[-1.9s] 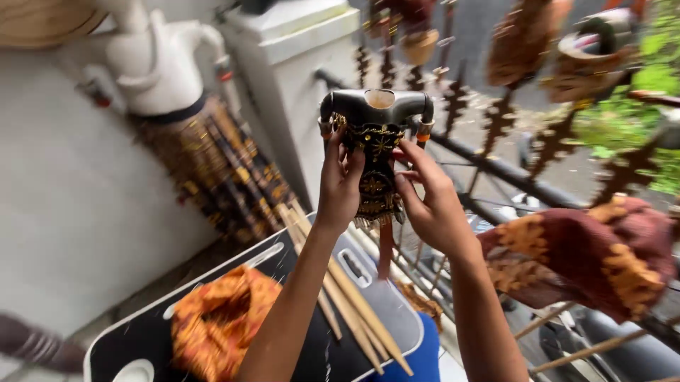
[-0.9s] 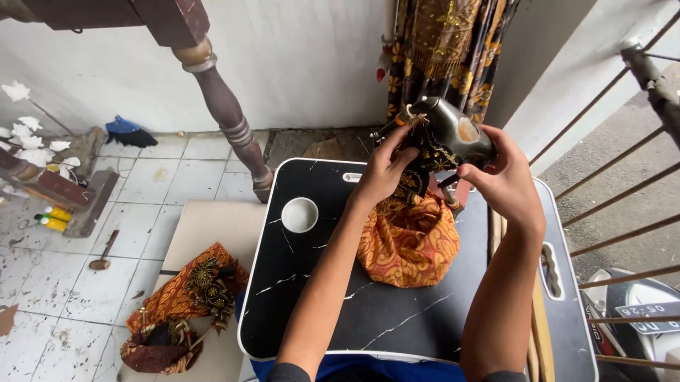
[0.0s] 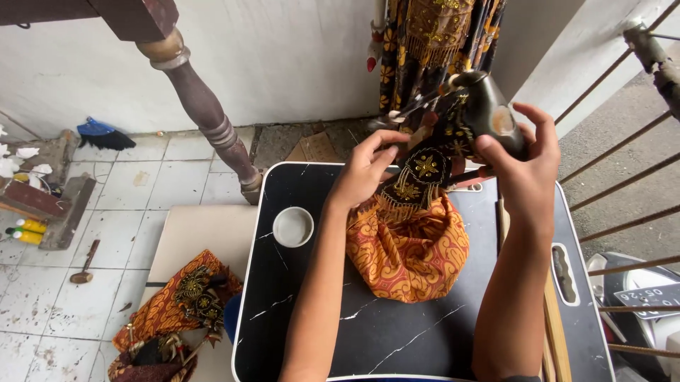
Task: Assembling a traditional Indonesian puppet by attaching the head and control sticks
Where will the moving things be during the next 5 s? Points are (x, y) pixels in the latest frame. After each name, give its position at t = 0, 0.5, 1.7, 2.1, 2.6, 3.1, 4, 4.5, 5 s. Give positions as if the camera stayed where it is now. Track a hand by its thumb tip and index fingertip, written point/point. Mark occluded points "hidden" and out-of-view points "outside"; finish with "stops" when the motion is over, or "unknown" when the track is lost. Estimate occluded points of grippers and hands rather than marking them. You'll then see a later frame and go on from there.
wooden puppet torso with black and gold costume: (457, 136) (462, 131) (511, 128) (451, 127) (445, 133) (443, 136) (427, 160) (421, 191) (411, 194)
orange batik cloth skirt with drawstring: (409, 249) (409, 249) (342, 120) (359, 124) (350, 149) (356, 158) (369, 163) (376, 182) (397, 198)
left hand: (395, 151)/(407, 139) (398, 167)/(400, 160) (315, 122)/(319, 107) (328, 136)/(349, 114) (310, 125)/(339, 113) (352, 140)/(363, 123) (368, 161)/(372, 169) (368, 202)/(372, 202) (410, 212)/(416, 178)
right hand: (480, 142)/(512, 109) (502, 139)/(512, 131) (564, 152)/(555, 125) (478, 151)/(495, 128) (465, 154)/(484, 125) (476, 150)/(482, 128) (436, 150)/(428, 133) (445, 158)/(454, 136) (438, 212)/(452, 187)

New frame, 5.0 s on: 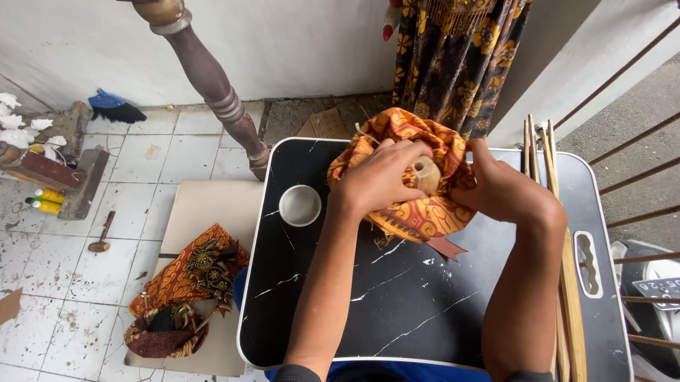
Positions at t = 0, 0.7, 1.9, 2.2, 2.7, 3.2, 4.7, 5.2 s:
wooden puppet torso with black and gold costume: (425, 176) (431, 179) (434, 180) (440, 181) (414, 189) (404, 183) (397, 190) (411, 194)
orange batik cloth skirt with drawstring: (409, 180) (412, 196) (418, 199) (414, 191) (410, 191) (409, 189) (414, 202) (419, 203)
left hand: (423, 195)/(431, 159) (414, 204)/(433, 156) (403, 179)/(392, 175) (385, 128)/(378, 129) (400, 215)/(412, 157) (408, 211)/(415, 167) (392, 215)/(409, 167) (386, 210)/(386, 171)
right hand: (453, 197)/(470, 170) (440, 203)/(438, 163) (414, 198)/(440, 176) (420, 195)/(453, 203) (441, 209)/(437, 197) (440, 200)/(427, 178) (417, 195)/(404, 156) (411, 218)/(412, 179)

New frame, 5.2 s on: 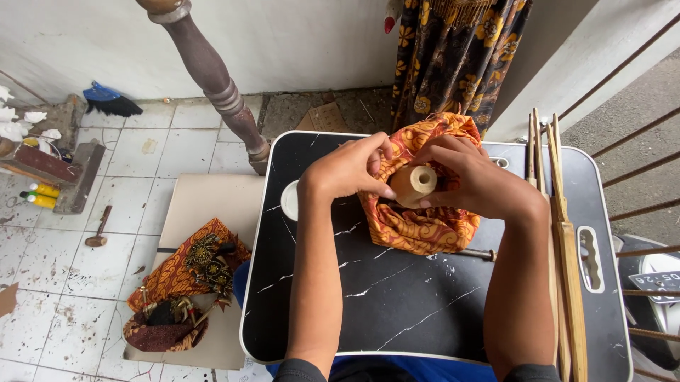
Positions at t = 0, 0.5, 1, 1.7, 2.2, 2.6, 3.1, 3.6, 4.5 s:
wooden puppet torso with black and gold costume: (414, 185) (426, 187) (431, 186) (427, 185) (421, 189) (406, 187) (407, 186) (408, 182) (417, 177)
orange batik cloth skirt with drawstring: (423, 193) (421, 193) (422, 193) (423, 193) (422, 202) (419, 208) (418, 207) (412, 203) (431, 209)
left hand: (390, 201)/(389, 161) (369, 167)/(392, 147) (384, 173)/(402, 160) (403, 156)/(397, 155) (390, 143)/(389, 142) (394, 130)/(391, 134) (396, 111)/(396, 118) (368, 87)/(367, 91) (440, 134)/(447, 128)
right hand: (415, 209)/(417, 169) (439, 204)/(423, 172) (455, 196)/(431, 171) (439, 198)/(421, 166) (415, 218)/(418, 169) (408, 182)/(417, 146) (405, 161)/(406, 146) (406, 161)/(430, 148) (440, 156)/(449, 163)

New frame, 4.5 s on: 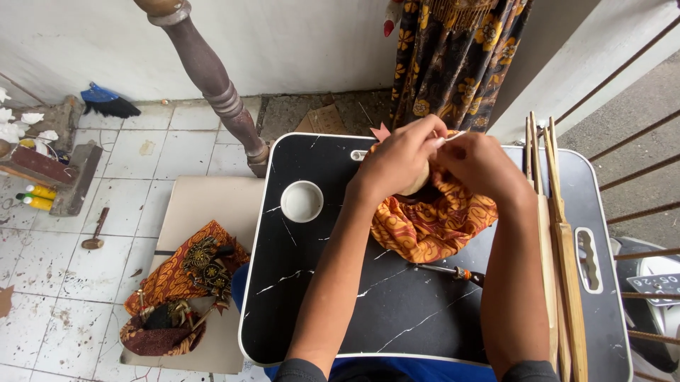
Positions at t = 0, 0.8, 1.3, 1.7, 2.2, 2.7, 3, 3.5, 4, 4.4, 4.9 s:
wooden puppet torso with black and gold costume: (416, 183) (406, 181) (400, 175) (401, 168) (405, 158) (399, 162) (402, 165) (406, 169) (406, 169) (405, 170) (397, 164)
orange batik cloth skirt with drawstring: (430, 214) (430, 220) (424, 213) (419, 203) (422, 206) (424, 201) (423, 203) (429, 204) (420, 208) stops
left hand: (440, 141)/(446, 134) (407, 109)/(409, 108) (403, 100)/(404, 100) (296, 84)/(294, 83) (422, 166)/(427, 139) (402, 182)/(396, 137) (381, 144)/(374, 155) (363, 105)/(363, 119) (390, 120)/(385, 139) (408, 171)/(393, 155) (385, 204)/(387, 158)
right hand: (439, 161)/(448, 169) (424, 196)/(435, 202) (400, 189)/(405, 155) (398, 183)/(402, 152) (414, 188)/(410, 150) (433, 173)/(422, 143) (428, 163)/(425, 149) (454, 166)/(449, 164) (452, 156)/(446, 142) (438, 192)/(428, 183) (425, 188)/(430, 179)

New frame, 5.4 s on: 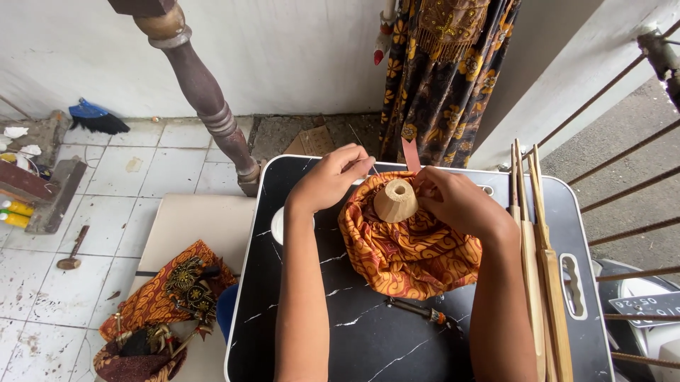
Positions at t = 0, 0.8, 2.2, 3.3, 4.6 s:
orange batik cloth skirt with drawstring: (410, 236) (416, 239) (423, 228) (429, 242) (417, 230)
left hand: (374, 162)/(369, 176) (361, 124)/(371, 149) (371, 129)/(372, 119) (419, 154)/(409, 181) (378, 143)/(372, 162)
right hand: (422, 204)/(417, 187) (441, 173)/(434, 167) (468, 166)/(461, 161) (437, 185)/(443, 206) (427, 190)/(430, 180)

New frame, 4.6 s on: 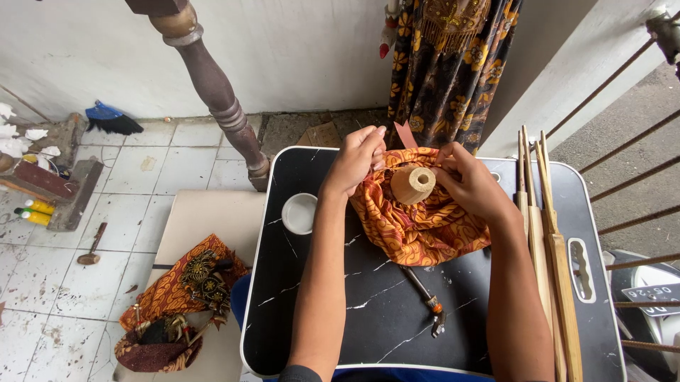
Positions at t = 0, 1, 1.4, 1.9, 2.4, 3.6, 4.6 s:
orange batik cloth skirt with drawstring: (423, 212) (433, 205) (429, 212) (428, 212) (425, 230) (438, 223) (435, 216)
left hand: (384, 128)/(378, 147) (403, 137)/(398, 162) (398, 134)/(393, 158) (399, 129)/(400, 148) (437, 155)/(429, 170) (441, 179)/(448, 154) (358, 132)/(355, 145)
right hand: (432, 174)/(435, 164) (498, 152)/(496, 139) (457, 180)/(453, 180) (454, 146)/(446, 158) (412, 182)/(413, 189) (460, 162)/(456, 177) (447, 176)/(455, 189)

